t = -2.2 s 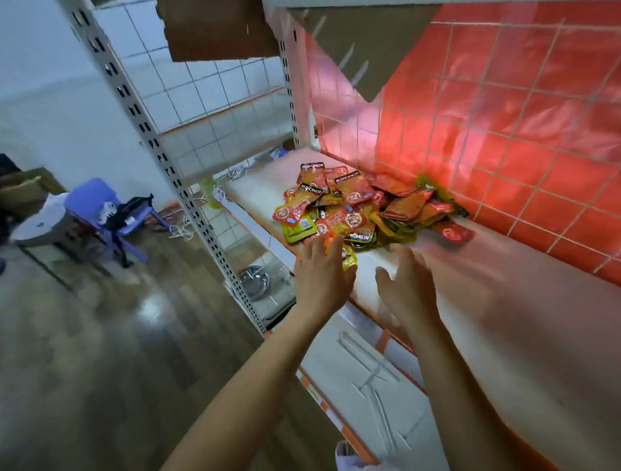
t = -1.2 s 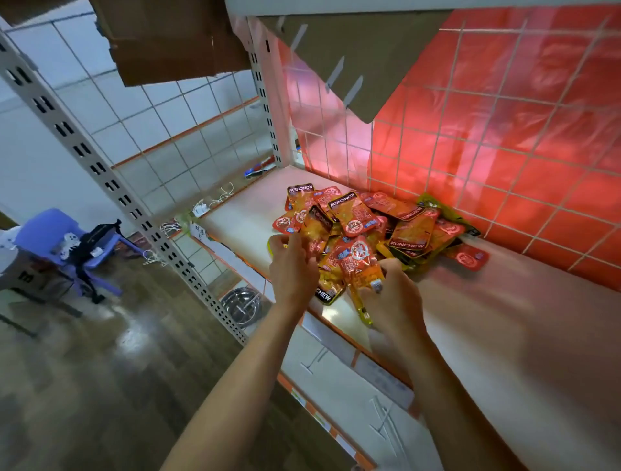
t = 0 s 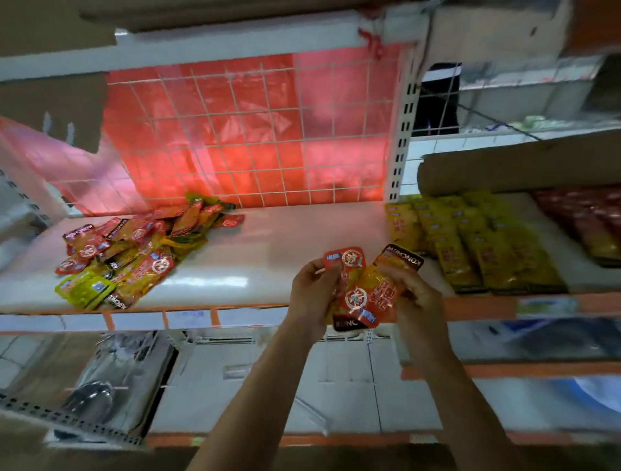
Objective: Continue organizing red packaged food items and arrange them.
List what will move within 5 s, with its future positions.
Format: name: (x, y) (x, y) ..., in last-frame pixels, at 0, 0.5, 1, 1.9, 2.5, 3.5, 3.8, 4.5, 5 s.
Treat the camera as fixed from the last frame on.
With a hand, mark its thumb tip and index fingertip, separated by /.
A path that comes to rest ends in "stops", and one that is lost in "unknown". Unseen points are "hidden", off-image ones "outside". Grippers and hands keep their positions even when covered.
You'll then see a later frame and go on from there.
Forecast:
red snack packet: (346, 282) (516, 257) (598, 246) (611, 261) hidden hidden hidden hidden hidden
red snack packet: (381, 286) (592, 246) outside outside outside outside stops
left hand: (341, 267)/(340, 265) (518, 244)/(519, 239) (601, 233)/(594, 231) (606, 237)/(585, 233) (620, 242)/outside (600, 240)/(594, 247) (554, 236)/(541, 223) (329, 284)/(303, 263) (210, 265)/(177, 254)
right hand: (389, 290)/(377, 268) (574, 243)/(592, 218) outside outside outside/(620, 207) (619, 232)/(609, 218) (564, 239)/(552, 228) (342, 289)/(336, 271) (234, 265)/(232, 249)

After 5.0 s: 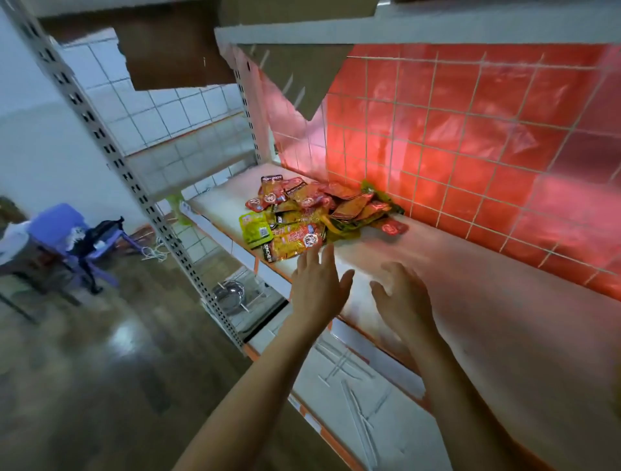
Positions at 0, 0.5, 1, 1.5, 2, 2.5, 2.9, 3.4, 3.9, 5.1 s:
red snack packet: (351, 207) (348, 200) (354, 202) (426, 250) outside outside outside outside outside hidden
red snack packet: (374, 211) (366, 198) (360, 193) (450, 238) outside outside hidden hidden hidden outside
left hand: (350, 269)/(328, 241) (334, 224)/(340, 207) (335, 208)/(343, 209) (429, 247)/(432, 245) outside outside outside outside outside outside
right hand: (372, 282)/(379, 263) (361, 231)/(356, 204) (372, 227)/(363, 213) (456, 264)/(481, 253) outside outside unknown

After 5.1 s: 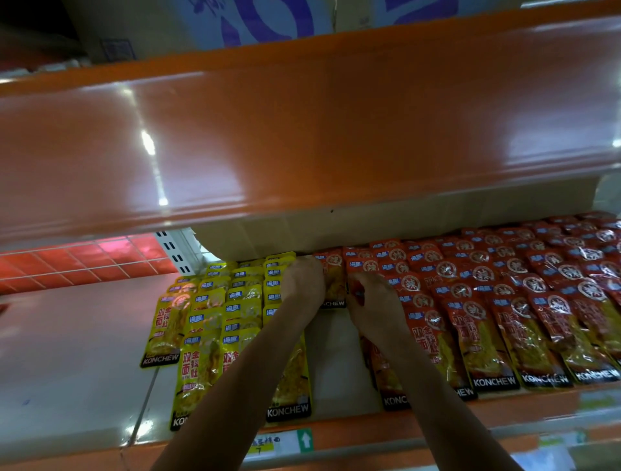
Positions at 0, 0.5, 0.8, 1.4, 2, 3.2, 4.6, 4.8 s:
red snack packet: (332, 279) (331, 279) (326, 280) (317, 282) stops
red snack packet: outside outside outside outside outside outside (224, 302) (208, 298)
yellow snack packet: hidden hidden hidden hidden hidden outside (129, 320) (129, 322)
left hand: (313, 269)/(312, 268) (312, 266)/(313, 266) (291, 268)/(287, 260) (96, 303)/(82, 287) outside outside (115, 333)/(106, 306) (118, 332)/(98, 335)
right hand: (347, 292)/(347, 273) (343, 286)/(343, 270) (307, 281)/(308, 269) (100, 325)/(99, 292) outside (16, 334)/(17, 331) (232, 317)/(245, 290) (219, 320)/(226, 304)

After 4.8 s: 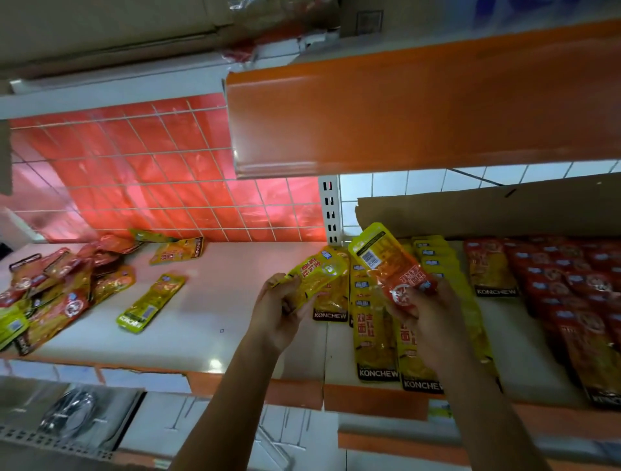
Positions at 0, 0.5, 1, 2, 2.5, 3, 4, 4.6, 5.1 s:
red snack packet: (391, 266) (400, 264) (402, 264) (465, 269) (498, 280) stops
yellow snack packet: (312, 278) (322, 304) (332, 311) stops
yellow snack packet: (152, 301) (152, 301) (152, 301) (152, 301) (152, 301) (152, 301) (152, 301) (152, 301) (162, 289)
left hand: (303, 285)/(292, 284) (313, 313)/(314, 286) (327, 305)/(315, 293) (458, 273)/(452, 275) (491, 277)/(486, 247) (485, 270)/(486, 259) (394, 272)/(386, 253) (197, 291)/(177, 274) (162, 292)/(146, 290)
right hand: (402, 288)/(406, 274) (406, 278)/(421, 252) (406, 278)/(414, 255) (498, 251)/(489, 275) (563, 276)/(553, 264) (555, 284)/(546, 270) (410, 278)/(404, 263) (206, 281)/(209, 259) (164, 261)/(167, 242)

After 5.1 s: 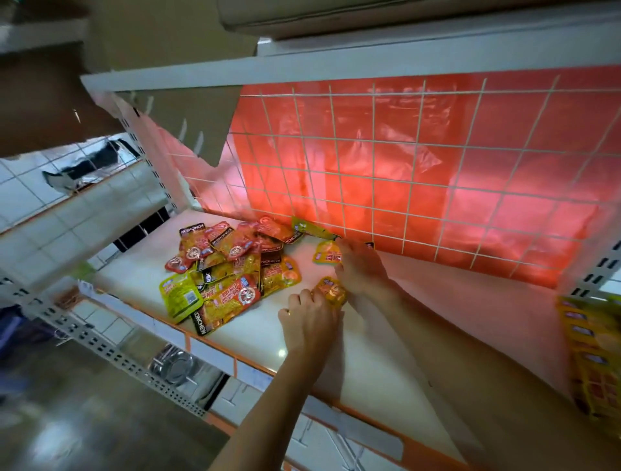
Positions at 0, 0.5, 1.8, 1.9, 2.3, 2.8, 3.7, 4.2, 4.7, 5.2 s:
yellow snack packet: (327, 294) (350, 282) (612, 438) (609, 440) (595, 440) hidden hidden hidden hidden hidden
yellow snack packet: (335, 253) (363, 267) outside outside outside outside outside outside stops
red snack packet: (226, 303) (226, 303) (226, 303) (226, 303) (226, 303) (226, 303) (226, 303) (226, 303) (226, 303) (231, 291)
left hand: (340, 303)/(318, 294) (342, 282)/(338, 286) (615, 420)/(594, 408) (615, 420)/(590, 399) (604, 400)/(578, 385) (581, 388)/(578, 393) (555, 379)/(545, 376) (378, 325)/(366, 294) (259, 306)/(232, 274) (247, 305)/(225, 288)
right hand: (338, 264)/(339, 241) (378, 272)/(377, 270) outside outside outside outside (602, 396)/(595, 370) (385, 333)/(387, 314) (268, 281)/(273, 277) (247, 266)/(261, 266)

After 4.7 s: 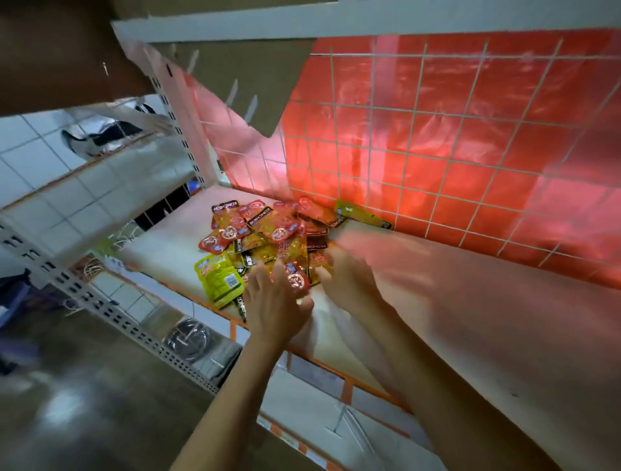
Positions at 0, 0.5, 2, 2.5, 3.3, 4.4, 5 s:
red snack packet: (281, 286) (278, 277) outside outside outside hidden hidden
red snack packet: hidden (299, 246) outside outside outside outside outside
left hand: (307, 295)/(277, 259) (293, 293)/(268, 272) outside outside outside outside outside
right hand: (320, 269)/(323, 264) (292, 250)/(307, 252) outside outside outside outside outside

